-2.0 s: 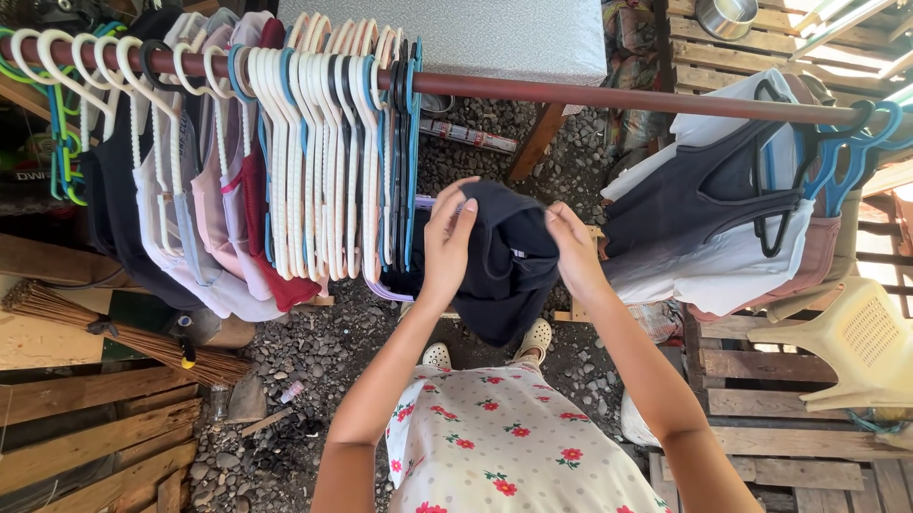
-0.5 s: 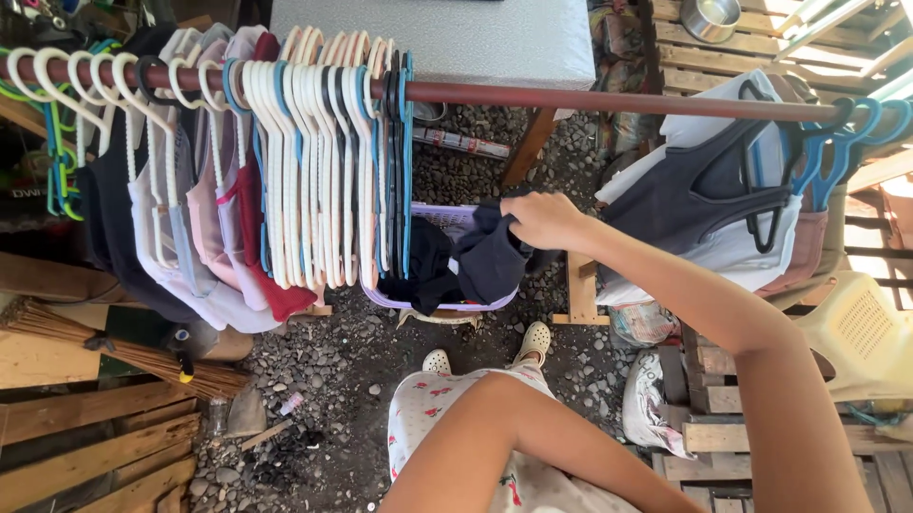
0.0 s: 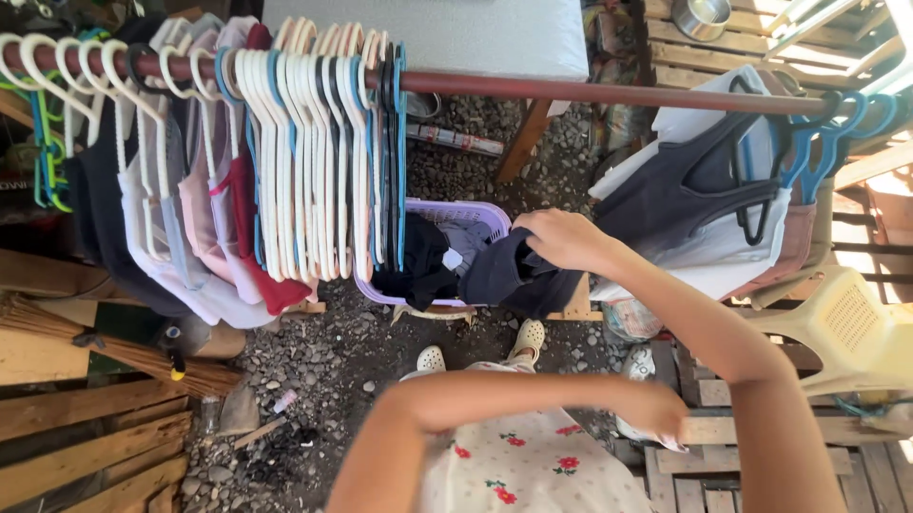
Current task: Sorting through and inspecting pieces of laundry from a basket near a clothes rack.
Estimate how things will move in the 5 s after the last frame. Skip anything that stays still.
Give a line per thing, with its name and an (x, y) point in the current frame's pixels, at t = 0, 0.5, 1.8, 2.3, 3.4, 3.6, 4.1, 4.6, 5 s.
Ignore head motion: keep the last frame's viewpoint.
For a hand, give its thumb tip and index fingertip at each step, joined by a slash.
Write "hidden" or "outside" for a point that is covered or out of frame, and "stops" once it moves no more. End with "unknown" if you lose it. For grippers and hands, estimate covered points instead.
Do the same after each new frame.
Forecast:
dark navy camisole with thin straps: (519, 278) (530, 277) (512, 282) (513, 285) (522, 299) (522, 287) (496, 302) (502, 300) (511, 270)
left hand: (687, 445)/(683, 449) (499, 257)/(504, 229) (441, 244)/(445, 230) (472, 250)/(460, 266) (537, 284)/(532, 236) (519, 259)/(526, 248) (507, 233)/(498, 240) (515, 240)/(515, 249) (457, 215)/(473, 212)
right hand: (537, 239)/(521, 230) (546, 246)/(518, 222) (590, 223)/(579, 243) (552, 260)/(562, 260) (571, 241)/(540, 211) (558, 237)/(544, 243) (526, 255)/(515, 257) (531, 263)/(526, 278) (606, 224)/(577, 221)

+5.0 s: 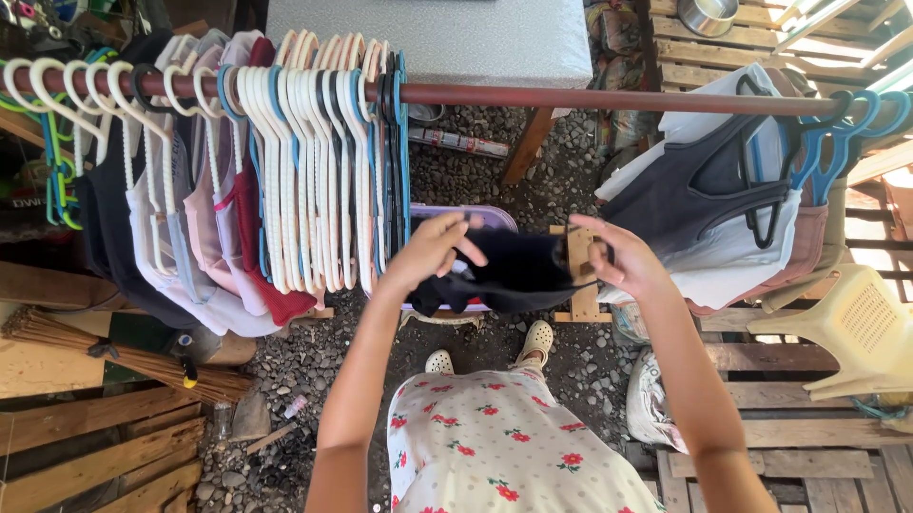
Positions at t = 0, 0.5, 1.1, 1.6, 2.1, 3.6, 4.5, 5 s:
dark navy camisole with thin straps: (511, 271) (497, 239) (505, 246) (523, 263) (585, 261) (601, 242) (504, 296) (497, 290)
left hand: (455, 217)/(471, 214) (437, 192)/(454, 174) (496, 197)/(507, 172) (497, 256)/(473, 224) (500, 293)/(506, 288) (424, 216)/(436, 221) (547, 257)/(539, 235) (525, 248)/(527, 253)
right hand: (604, 222)/(575, 220) (626, 177)/(594, 183) (561, 212)/(556, 178) (602, 171)/(578, 189) (800, 181)/(749, 198) unknown

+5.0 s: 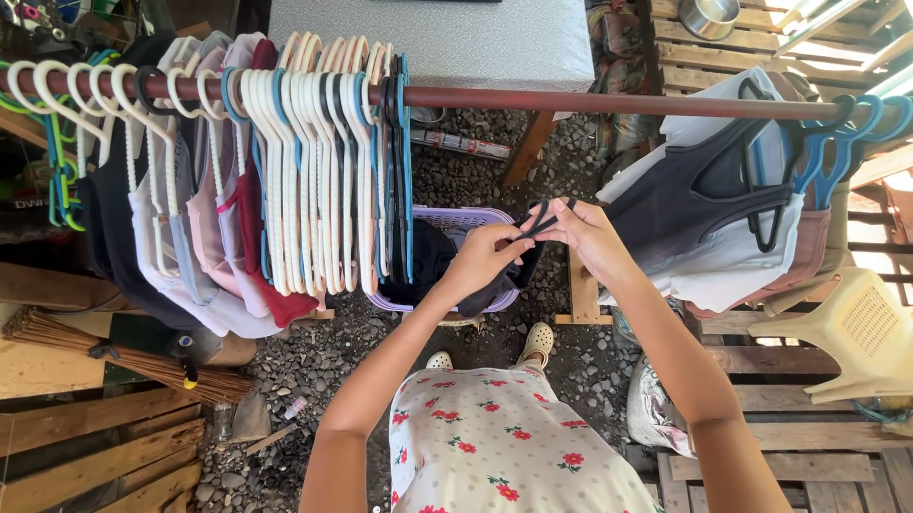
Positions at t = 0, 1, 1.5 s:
dark navy camisole with thin straps: (496, 285) (532, 223) (521, 259)
left hand: (525, 244)/(527, 249) (465, 195)/(475, 168) (462, 238)/(447, 228)
right hand: (558, 200)/(535, 211) (620, 196)/(608, 194) (634, 173)/(619, 173)

